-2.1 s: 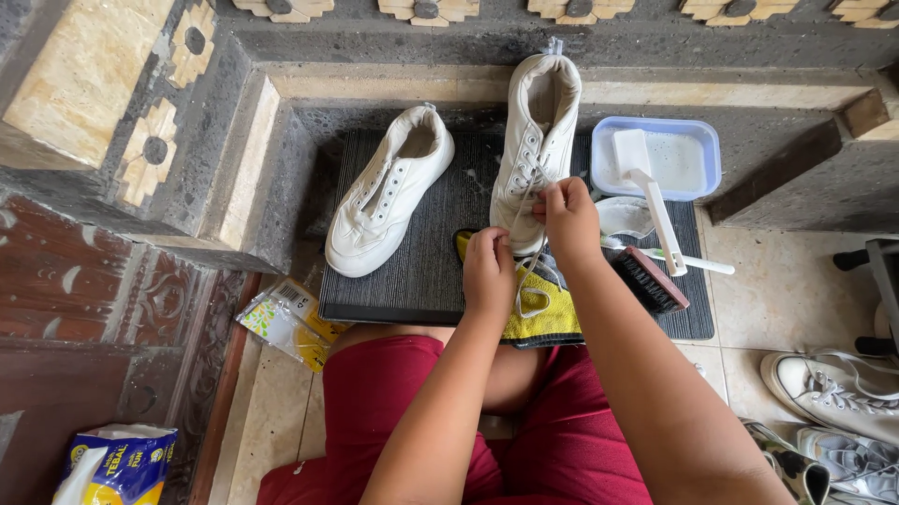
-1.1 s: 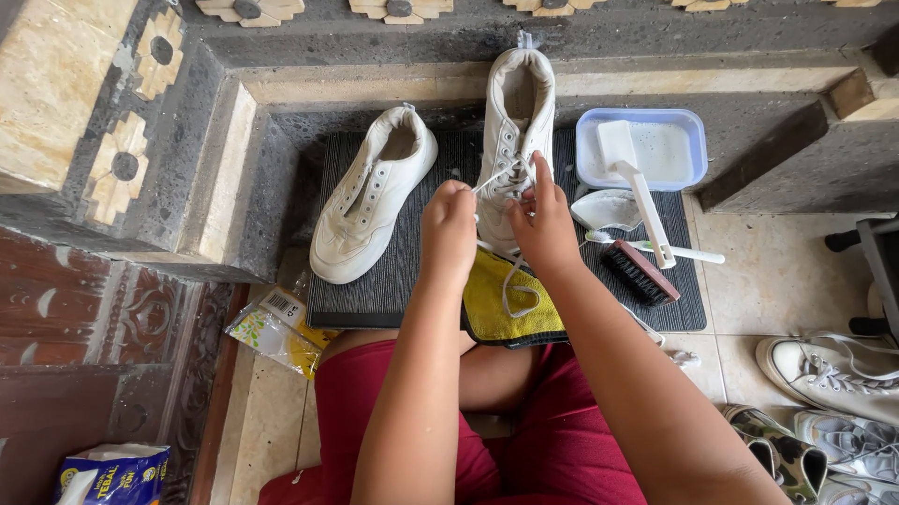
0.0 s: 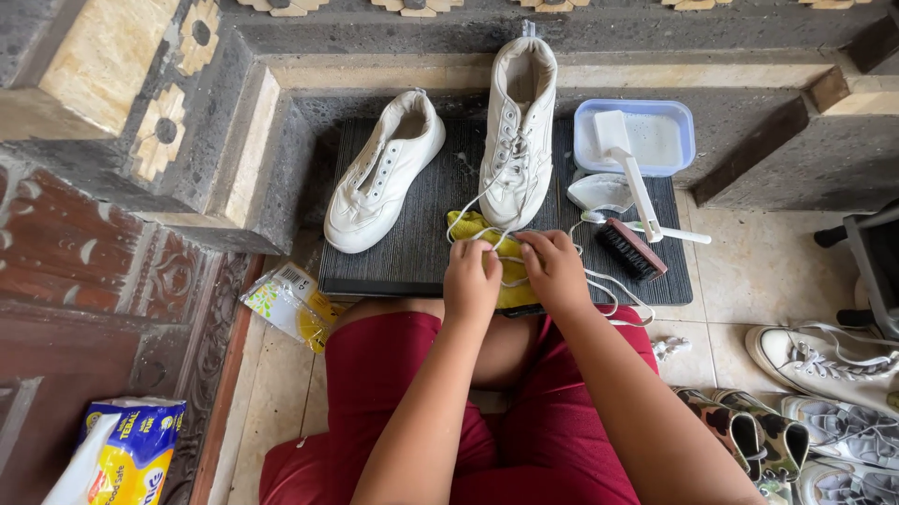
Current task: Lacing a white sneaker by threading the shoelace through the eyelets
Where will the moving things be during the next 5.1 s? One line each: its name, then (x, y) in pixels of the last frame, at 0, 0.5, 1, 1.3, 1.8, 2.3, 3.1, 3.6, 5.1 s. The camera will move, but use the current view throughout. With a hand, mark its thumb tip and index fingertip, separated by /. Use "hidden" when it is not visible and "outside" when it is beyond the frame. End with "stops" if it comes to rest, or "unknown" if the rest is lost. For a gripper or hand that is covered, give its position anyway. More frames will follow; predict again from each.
white sneaker with lace: (520, 132) (520, 132) (520, 132) (520, 132) (520, 132) (509, 157) stops
white shoelace: (494, 231) (468, 213) (509, 218) (509, 197) (506, 210) (506, 195) (491, 209) (512, 218) (490, 228)
left hand: (485, 255)/(482, 247) (433, 248)/(441, 248) (456, 219)/(473, 234) (493, 223)/(486, 209) (482, 208)/(487, 210) (434, 201)/(440, 200) (475, 264)/(485, 245) (477, 241)/(479, 240) (483, 263)/(484, 271)
right hand: (532, 244)/(526, 234) (564, 224)/(562, 223) (546, 214)/(547, 200) (520, 198)/(526, 189) (530, 203)/(521, 209) (580, 205)/(574, 209) (505, 264)/(507, 252) (567, 218)/(561, 217) (508, 265)/(501, 230)

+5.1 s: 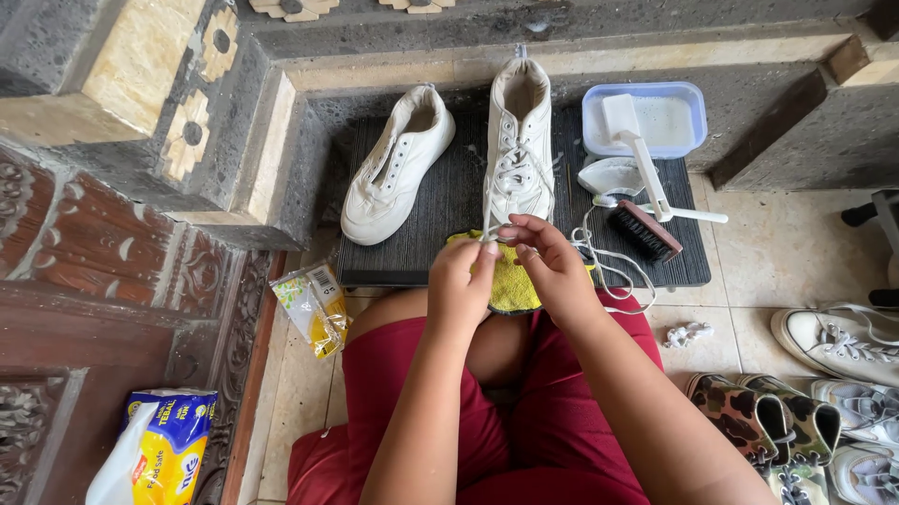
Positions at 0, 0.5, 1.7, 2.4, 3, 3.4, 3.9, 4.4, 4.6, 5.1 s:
white shoelace: (499, 213) (503, 203) (517, 161) (517, 164) (522, 141) (513, 151) (516, 164) (521, 162) (524, 164) (527, 168)
left hand: (493, 248)/(494, 257) (459, 224)/(469, 235) (500, 130)/(505, 152) (502, 126)/(502, 148) (485, 171)/(477, 163) (501, 201)/(473, 175) (518, 210)/(497, 168) (546, 235)/(527, 187) (542, 235)/(527, 187) (536, 232)/(523, 189)
right hand: (517, 249)/(510, 216) (508, 206)/(498, 185) (532, 137)/(518, 116) (522, 136)/(516, 129) (548, 134)/(542, 132) (552, 177)/(541, 175) (527, 205)/(529, 198) (547, 224)/(540, 233) (546, 223)/(542, 233) (534, 226)/(537, 240)

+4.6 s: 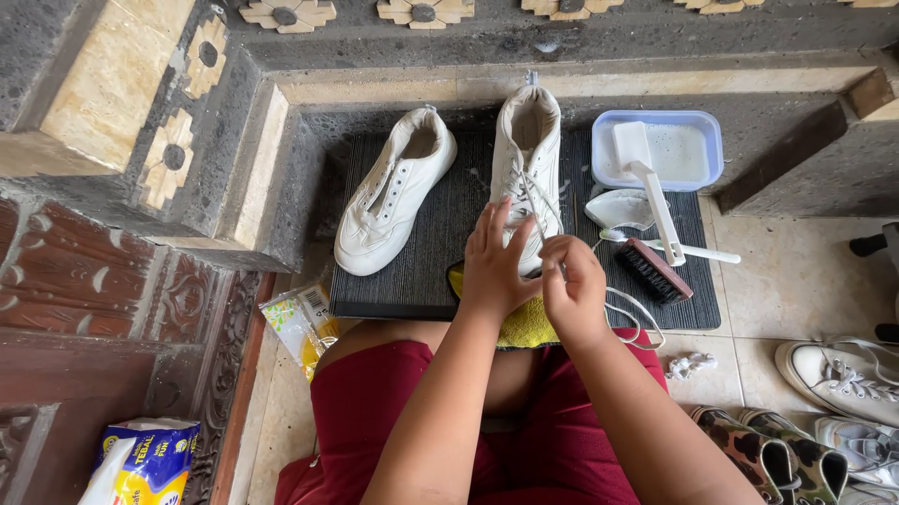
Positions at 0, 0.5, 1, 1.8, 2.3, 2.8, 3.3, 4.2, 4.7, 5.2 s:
white shoelace: (531, 201) (533, 202) (537, 204) (534, 208) (534, 208) (521, 195) (518, 201) (505, 222) (536, 227) (543, 209)
left hand: (546, 271)/(532, 221) (539, 266)/(527, 221) (528, 257)/(528, 219) (525, 272)/(513, 270) (529, 277)/(514, 268) (529, 275)/(516, 268) (521, 267)/(513, 267) (423, 199)/(431, 183) (536, 252)/(550, 253) (569, 241)/(574, 233)
right hand: (553, 265)/(548, 276) (539, 264)/(542, 279) (524, 282)/(531, 286) (565, 275)/(570, 260) (551, 244)/(564, 228) (541, 191)/(547, 189) (535, 214)/(538, 211) (521, 290)/(531, 258) (544, 265)/(563, 227) (541, 245)/(558, 209)

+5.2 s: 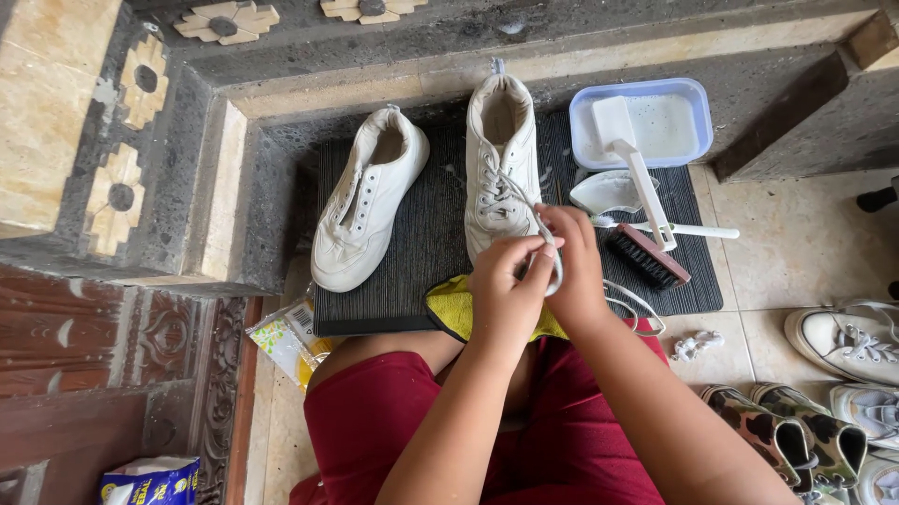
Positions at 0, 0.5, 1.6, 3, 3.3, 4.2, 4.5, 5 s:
white shoelace: (523, 210) (511, 200) (516, 206) (510, 190) (512, 191) (515, 188) (516, 182) (512, 181)
left hand: (552, 245)/(558, 234) (515, 232)/(501, 217) (495, 263)/(466, 234) (531, 257)/(480, 220) stops
right hand: (525, 247)/(539, 207) (525, 250)/(525, 224) (556, 243)/(539, 223) (517, 162)/(524, 142) (516, 164)/(515, 137) (528, 175)/(514, 141) (523, 167)/(527, 142) (530, 160)/(521, 143)

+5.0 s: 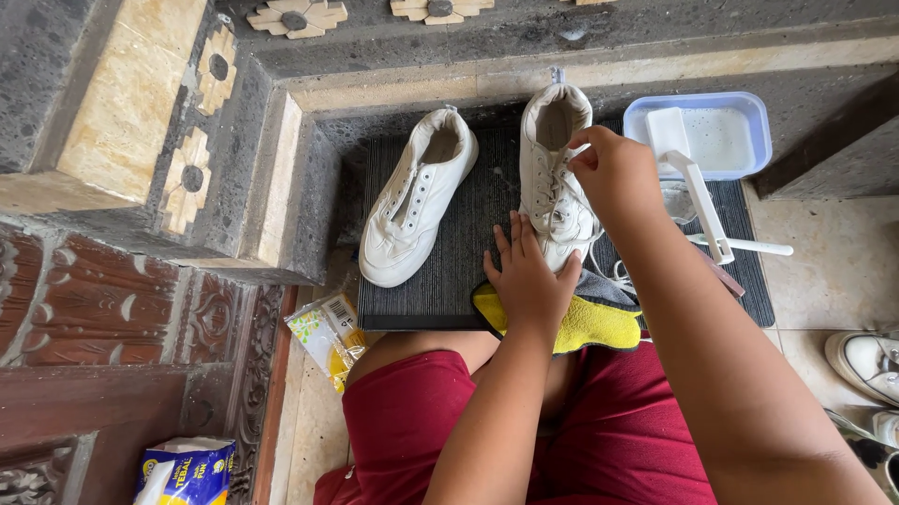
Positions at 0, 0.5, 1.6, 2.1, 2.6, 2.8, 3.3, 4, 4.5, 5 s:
white shoelace: (562, 184) (561, 189) (574, 186) (573, 187) (577, 189) (573, 186) (549, 189) (545, 198) (546, 201) (572, 194)
left hand: (572, 258)/(525, 218) (572, 258)/(525, 220) (569, 259)/(523, 217) (570, 257)/(524, 216) (575, 253)/(523, 214) (575, 255)/(523, 215) (555, 248)/(521, 215) (550, 253)/(524, 228) (549, 248)/(520, 216) (578, 255)/(546, 205)
right hand: (581, 164)/(573, 147) (565, 160)/(563, 122) (584, 165)/(579, 139) (587, 164)/(587, 157) (589, 157)/(602, 165) (581, 143)/(586, 120) (571, 184)/(562, 188) (503, 260)/(502, 254) (497, 286)/(502, 280) (592, 213)/(619, 202)

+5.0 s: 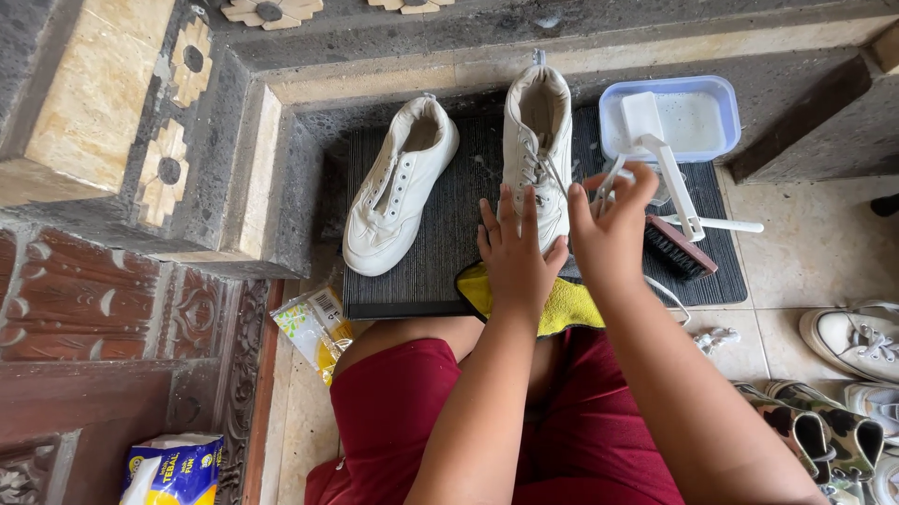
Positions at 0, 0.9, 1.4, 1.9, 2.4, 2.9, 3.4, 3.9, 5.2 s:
white shoelace: (552, 178) (539, 205) (541, 175) (543, 177) (544, 176) (533, 167) (506, 201) (531, 177) (541, 178)
left hand: (561, 239)/(528, 190) (536, 225)/(538, 199) (558, 231)/(540, 187) (557, 233)/(540, 189) (557, 232)/(540, 188) (557, 233)/(540, 188) (560, 235)/(542, 190) (515, 208)/(510, 186) (523, 141)/(511, 149)
right hand: (572, 196)/(598, 184) (538, 235)/(530, 241) (553, 201)/(565, 182) (537, 147)/(528, 143) (543, 140)/(537, 141) (545, 134)/(544, 149) (477, 297)/(467, 288) (562, 224)/(556, 217) (558, 133)/(559, 156)

